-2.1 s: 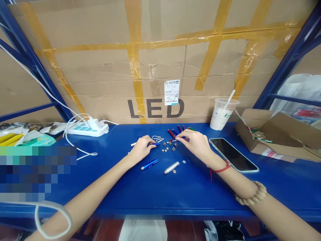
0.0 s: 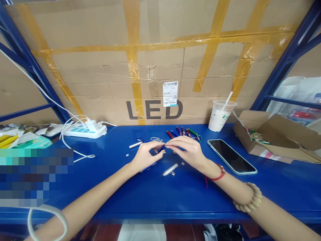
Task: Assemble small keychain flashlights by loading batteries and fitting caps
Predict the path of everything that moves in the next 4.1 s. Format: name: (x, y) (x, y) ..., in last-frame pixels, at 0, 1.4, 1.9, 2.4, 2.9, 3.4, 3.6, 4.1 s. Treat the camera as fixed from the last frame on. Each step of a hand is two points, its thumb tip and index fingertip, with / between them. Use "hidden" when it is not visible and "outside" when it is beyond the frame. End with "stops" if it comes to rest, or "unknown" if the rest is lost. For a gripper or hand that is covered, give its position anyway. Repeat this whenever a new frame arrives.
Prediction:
blue flashlight body: (160, 148) (161, 147) (161, 153) (160, 150) (164, 154) (162, 149) (159, 149) (162, 155)
small silver end cap: (165, 145) (166, 145) (167, 150) (166, 146) (168, 152) (167, 147) (166, 148) (168, 153)
left hand: (164, 151)/(167, 146) (165, 148)/(168, 151) (166, 152)/(171, 153) (165, 149)/(169, 150) (163, 154)/(165, 156) (164, 151)/(170, 146) (164, 149)/(169, 148) (167, 154)/(167, 157)
right hand: (170, 147)/(165, 147) (169, 143)/(168, 146) (166, 148)/(168, 150) (167, 147)/(167, 149) (165, 152)/(176, 162) (166, 144)/(171, 157) (165, 145)/(170, 156) (169, 151)/(169, 155)

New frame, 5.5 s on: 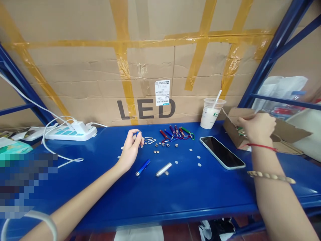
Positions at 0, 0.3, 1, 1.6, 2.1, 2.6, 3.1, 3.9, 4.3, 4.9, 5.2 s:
blue flashlight body: (135, 136) (137, 136) (144, 143) (155, 150) (154, 152) (154, 153) (156, 158) (154, 156) (154, 150) (149, 147) (147, 147)
small silver end cap: hidden hidden (175, 143) (165, 141) (163, 148) (162, 151) (163, 154) (161, 153) (161, 148) (153, 146) (153, 146)
left hand: (142, 132)/(141, 134) (143, 132)/(142, 134) (149, 138)/(152, 142) (159, 150)/(162, 152) (160, 151)/(163, 149) (159, 153)/(165, 153) (162, 156)/(169, 158) (160, 154)/(164, 156) (160, 151)/(163, 148) (150, 148)/(156, 148) (150, 147)/(156, 146)
right hand: (237, 118)/(239, 120) (225, 115)/(225, 114) (175, 143)/(176, 144) (167, 140)/(165, 138) (165, 147)/(165, 149) (164, 148)/(164, 152) (163, 153)/(164, 154) (159, 154)/(161, 153) (161, 149)/(161, 149) (150, 147)/(154, 151) (151, 146)/(154, 150)

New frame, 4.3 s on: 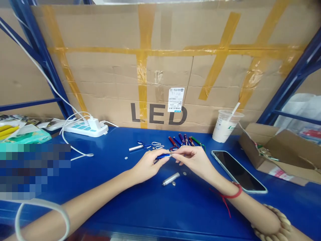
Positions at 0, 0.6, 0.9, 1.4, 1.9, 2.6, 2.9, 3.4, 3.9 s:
blue flashlight body: (163, 156) (158, 152) (156, 152) (152, 148) (155, 154) (157, 156) (157, 155) (158, 159) (159, 159)
small silver end cap: (171, 155) (163, 151) (162, 151) (161, 148) (163, 156) (165, 156) (163, 156) (163, 160) (165, 161)
left hand: (170, 157)/(173, 155) (160, 153)/(165, 154) (160, 152)/(165, 151) (159, 148)/(161, 146) (162, 155)/(165, 155) (162, 159)/(167, 161) (162, 156)/(165, 160) (162, 160)/(166, 163) (164, 161)/(167, 163)
right hand: (172, 155)/(171, 156) (160, 152)/(163, 157) (160, 151)/(162, 156) (163, 154)/(164, 148) (164, 156)/(166, 155) (171, 156)/(166, 158) (169, 154)/(165, 157) (167, 160)/(164, 161) (170, 160)/(166, 160)

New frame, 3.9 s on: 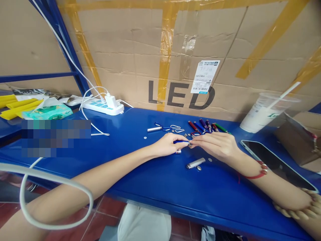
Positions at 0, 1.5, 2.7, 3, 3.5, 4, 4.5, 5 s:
blue flashlight body: (182, 142) (181, 132) (184, 142) (182, 142) (183, 136) (181, 136) (184, 141) (183, 142)
small silver end cap: (190, 144) (191, 132) (191, 142) (189, 143) (189, 136) (189, 137) (193, 141) (189, 142)
left hand: (188, 144)/(191, 147) (190, 133)/(191, 133) (191, 142)/(192, 147) (190, 142)/(190, 148) (188, 136)/(191, 137) (190, 136)/(191, 138) (190, 141)/(191, 147) (187, 143)/(190, 145)
right hand: (197, 144)/(190, 144) (193, 133)/(187, 140) (196, 139)/(193, 143) (191, 142)/(192, 145) (190, 136)/(189, 139) (194, 139)/(190, 137) (194, 144)/(193, 143) (188, 142)/(190, 145)

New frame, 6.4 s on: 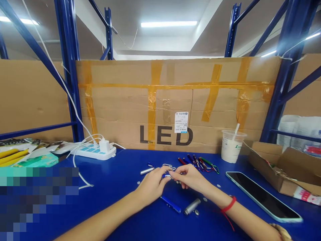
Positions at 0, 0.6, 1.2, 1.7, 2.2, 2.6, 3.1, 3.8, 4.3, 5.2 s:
blue flashlight body: (166, 176) (165, 172) (165, 177) (166, 176) (164, 174) (166, 183) (166, 182) (166, 179) stops
small silver end cap: (170, 174) (170, 172) (172, 177) (172, 174) (170, 174) (173, 182) (172, 181) (172, 177) stops
left hand: (169, 176)/(173, 172) (168, 172)/(171, 174) (172, 176)/(171, 181) (172, 176)/(173, 175) (171, 173)/(173, 181) (174, 184)/(175, 190) (174, 182)/(170, 185) (175, 178)/(173, 181) (175, 176)/(175, 175) (173, 177)/(177, 182)
right hand: (169, 173)/(175, 182) (170, 176)/(170, 171) (172, 176)/(175, 179) (172, 173)/(174, 183) (175, 176)/(171, 175) (175, 181)/(173, 184) (172, 179)/(173, 181) (172, 177)/(174, 177) (173, 174)/(172, 174) (175, 176)/(172, 176)

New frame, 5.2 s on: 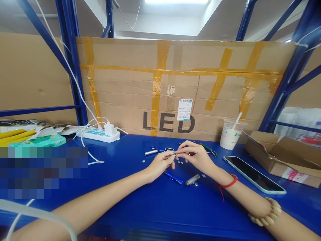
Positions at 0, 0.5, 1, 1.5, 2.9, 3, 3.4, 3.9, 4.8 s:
left hand: (177, 155)/(180, 160) (177, 159)/(174, 170) (177, 160)/(178, 166) (176, 156)/(176, 156) (175, 159)/(179, 158) (174, 159)/(178, 155) (174, 155)/(176, 155) (173, 155)/(176, 158) (174, 158)/(177, 158)
right hand: (179, 154)/(175, 154) (175, 157)/(177, 159) (176, 159)/(177, 162) (175, 155)/(176, 156) (175, 157)/(178, 160) (175, 158)/(178, 160) (176, 154)/(177, 153) (178, 154)/(175, 154) (176, 155)/(177, 156)

